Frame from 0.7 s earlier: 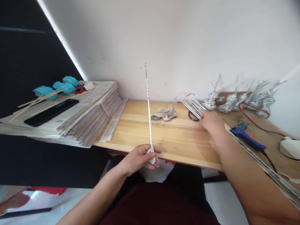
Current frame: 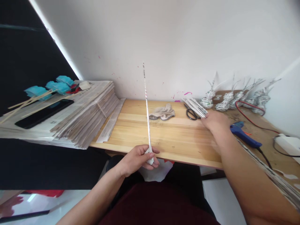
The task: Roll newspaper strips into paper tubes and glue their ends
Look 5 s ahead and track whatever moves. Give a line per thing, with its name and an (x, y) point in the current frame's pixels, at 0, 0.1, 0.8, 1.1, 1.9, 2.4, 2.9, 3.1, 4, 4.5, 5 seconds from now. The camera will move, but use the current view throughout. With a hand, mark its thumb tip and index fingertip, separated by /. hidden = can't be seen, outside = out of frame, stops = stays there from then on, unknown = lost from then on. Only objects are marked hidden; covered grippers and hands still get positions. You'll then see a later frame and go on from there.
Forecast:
partly rolled newspaper tube: (148, 115) (148, 114) (145, 112) (152, 111) (142, 100) (157, 93) (189, 89) (194, 90) (194, 97) (190, 101) (187, 103)
bundle of rolled newspaper tubes: (245, 148) (246, 150) (221, 134) stops
left hand: (156, 154)/(158, 153) (156, 154)/(158, 153) (159, 155)/(161, 154) (161, 154)/(163, 153) (155, 141)/(154, 135) (153, 140)/(154, 123) (127, 121)/(126, 116) (131, 122)/(132, 125) (156, 122)/(156, 123) (154, 123)/(154, 123) (155, 126)/(154, 125)
right hand: (202, 118)/(206, 117) (203, 118)/(207, 117) (150, 127)/(145, 132) (151, 129)/(151, 132) (151, 132)/(149, 132) (150, 137)/(151, 136) (154, 120)/(156, 121) (155, 118)/(156, 119) (154, 119)/(155, 120) (153, 122)/(154, 122) (154, 124)/(155, 123)

